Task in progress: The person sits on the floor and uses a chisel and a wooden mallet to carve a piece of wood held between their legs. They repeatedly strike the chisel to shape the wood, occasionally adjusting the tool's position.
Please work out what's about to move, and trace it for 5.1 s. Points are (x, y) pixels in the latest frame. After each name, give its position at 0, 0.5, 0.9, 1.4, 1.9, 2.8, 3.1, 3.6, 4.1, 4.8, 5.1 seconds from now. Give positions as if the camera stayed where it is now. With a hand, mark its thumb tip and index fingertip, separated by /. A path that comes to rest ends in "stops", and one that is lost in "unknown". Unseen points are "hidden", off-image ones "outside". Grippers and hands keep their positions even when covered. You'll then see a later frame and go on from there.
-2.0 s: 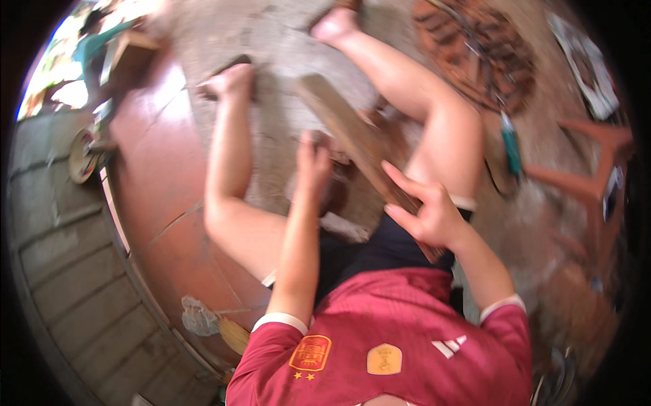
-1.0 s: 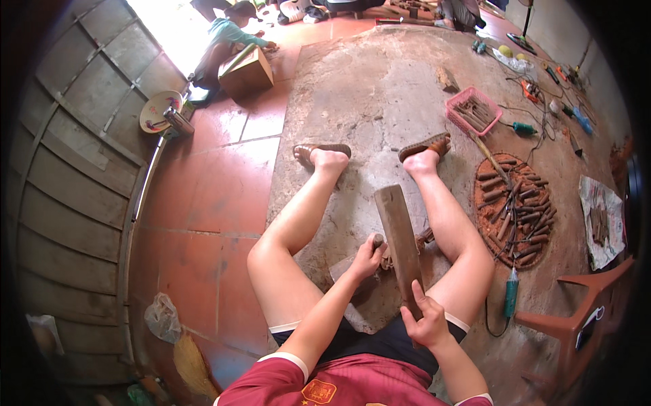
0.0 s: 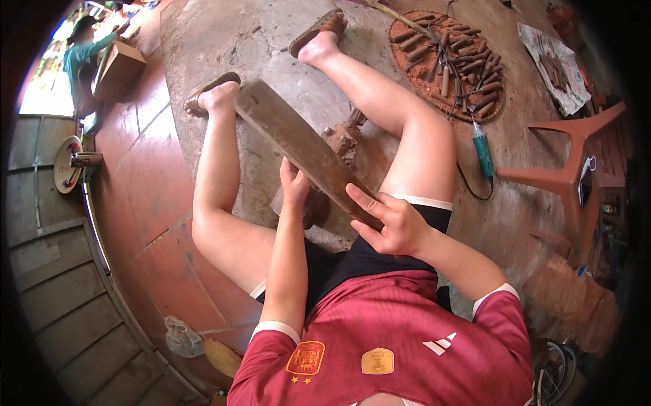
flat wooden mallet: (310, 157) (312, 167) (329, 183) (323, 165) (336, 163) (323, 153) (329, 144) (332, 146) (346, 169) (348, 173) (372, 159)
wood-handled chisel: hidden hidden hidden (293, 168) (295, 178) (312, 187) (315, 144) (316, 159) (303, 159) (305, 170) (308, 159)
left hand: (309, 160)/(307, 152) (303, 163)/(302, 153) (308, 165)/(304, 156) (306, 159)/(303, 160) (308, 162)/(306, 174) (328, 176)/(322, 184) (327, 137)/(325, 146) (328, 150)/(323, 159) (315, 151)/(315, 159) (319, 160)/(315, 170) (321, 151)/(318, 163)
right hand: (359, 225)/(350, 184) (356, 226)/(343, 191) (363, 221)/(344, 181) (360, 214)/(347, 159) (349, 194)/(342, 164) (344, 191)/(338, 158) (342, 186)/(342, 153) (339, 183)/(341, 149) (345, 200)/(364, 162) (359, 201)/(361, 170) (376, 204)/(384, 169)

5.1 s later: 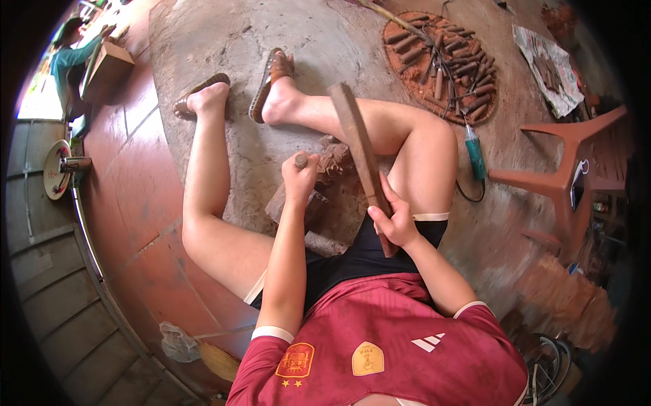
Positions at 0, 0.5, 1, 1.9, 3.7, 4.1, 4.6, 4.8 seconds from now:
flat wooden mallet: (366, 164) (369, 163) (364, 164) hidden (323, 192) (300, 216) (317, 209) (306, 204)
wood-handled chisel: (301, 163) (303, 167) (285, 166) (306, 154) hidden (284, 182) (283, 175) (282, 172)
left hand: (314, 155)/(311, 167) (312, 158)/(310, 168) (301, 161)/(301, 158) (322, 147)/(314, 156) (313, 159)/(303, 168) (304, 168)/(296, 180) (296, 167)/(290, 179) (292, 160)/(288, 170)

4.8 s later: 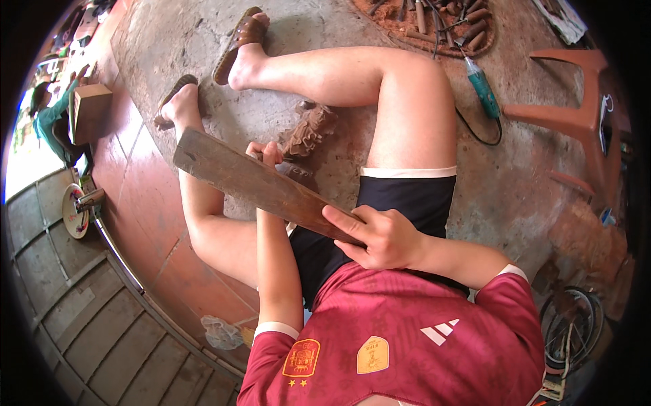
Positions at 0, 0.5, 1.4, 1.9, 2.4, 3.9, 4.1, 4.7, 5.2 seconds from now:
flat wooden mallet: (275, 194) (375, 96) (343, 123) (330, 139) (339, 125) stops
wood-handled chisel: (261, 156) (257, 156) (286, 144) (287, 152) (283, 149) (281, 145) (281, 146) (280, 146) (275, 148)
left hand: (269, 142)/(268, 153) (272, 143)/(274, 147) (308, 136)/(291, 141) (308, 145)/(292, 147) (300, 140)/(290, 142) (293, 127)/(290, 144) (293, 128)/(291, 145) (293, 129)/(290, 146) (286, 133)/(287, 144)
right hand: (344, 244)/(328, 203) (395, 178)/(407, 121) (366, 172)/(361, 129) (358, 183)/(351, 138) (361, 171)/(356, 129) (361, 171)/(357, 127) (360, 173)/(356, 126) (362, 170)/(361, 122) (360, 173)/(360, 127)

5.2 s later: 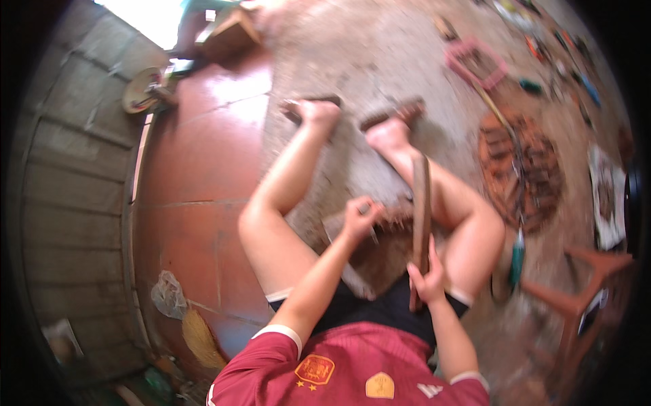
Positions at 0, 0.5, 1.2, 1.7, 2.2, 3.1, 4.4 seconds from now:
flat wooden mallet: (420, 230) (418, 230) (418, 233) (411, 233) (401, 240) (406, 240) (425, 238)
wood-handled chisel: (364, 210) (346, 207) (362, 225) (387, 220) (387, 219) (387, 217) (367, 215)
left hand: (380, 206)/(374, 214) (364, 204)/(354, 215) (377, 222)/(373, 225) (400, 222)/(395, 220) (401, 219)/(399, 214) (401, 217)/(396, 218) (380, 210)/(375, 217)
right hand: (410, 268)/(428, 238) (406, 270)/(427, 241) (409, 278)/(429, 243) (406, 294)/(425, 258) (402, 294)/(416, 257) (409, 289)/(422, 253) (416, 283)/(433, 249)

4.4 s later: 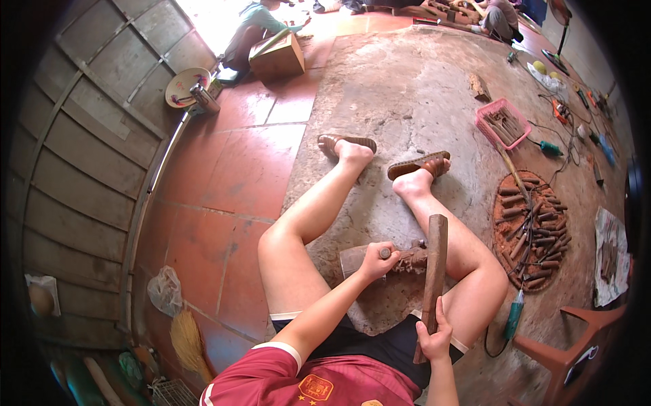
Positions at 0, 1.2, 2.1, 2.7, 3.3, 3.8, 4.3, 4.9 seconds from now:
flat wooden mallet: (434, 284) (431, 282) (429, 281) (423, 280) (425, 278) (421, 261) (406, 269) (434, 273)
wood-handled chisel: (384, 255) (383, 247) (372, 244) (383, 237) (394, 231) (389, 240) (392, 239) (397, 238)
left hand: (398, 252)/(391, 258) (392, 252)/(390, 248) (387, 246)/(384, 243) (396, 237)/(388, 239) (402, 232)/(395, 233) (399, 245)/(401, 238) (387, 241)/(386, 237) (406, 237)/(399, 239)
right hand: (419, 325)/(440, 295) (419, 317)/(438, 290) (415, 318)/(434, 291) (411, 318)/(431, 290) (412, 318)/(431, 289) (408, 311)/(429, 277) (400, 319)/(416, 283) (417, 322)/(442, 291)

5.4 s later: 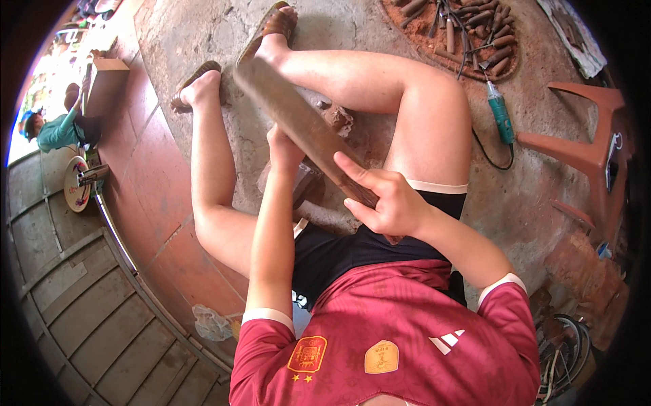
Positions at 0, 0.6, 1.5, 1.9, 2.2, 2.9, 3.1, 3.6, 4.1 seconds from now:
flat wooden mallet: (313, 140) (312, 149) (313, 142) (329, 144) (324, 139) (307, 151) (310, 138) (311, 152) (334, 147)
wood-handled chisel: hidden hidden (277, 155) (285, 125) (286, 126) hidden hidden hidden (283, 130)
left hand: (304, 124)/(299, 118) (299, 129)/(292, 126) (286, 138)/(284, 146) (296, 117)/(294, 118) (302, 119)/(298, 113) (299, 131)/(293, 127) (304, 133)/(299, 129) (287, 138)/(292, 129) (291, 121)/(288, 131)
right hand: (357, 205)/(342, 154) (363, 209)/(345, 164) (368, 223)/(357, 182) (367, 222)/(362, 170) (364, 212)/(352, 162) (364, 211)/(343, 170) (366, 212)/(346, 171) (368, 223)/(349, 183) (372, 220)/(365, 170)

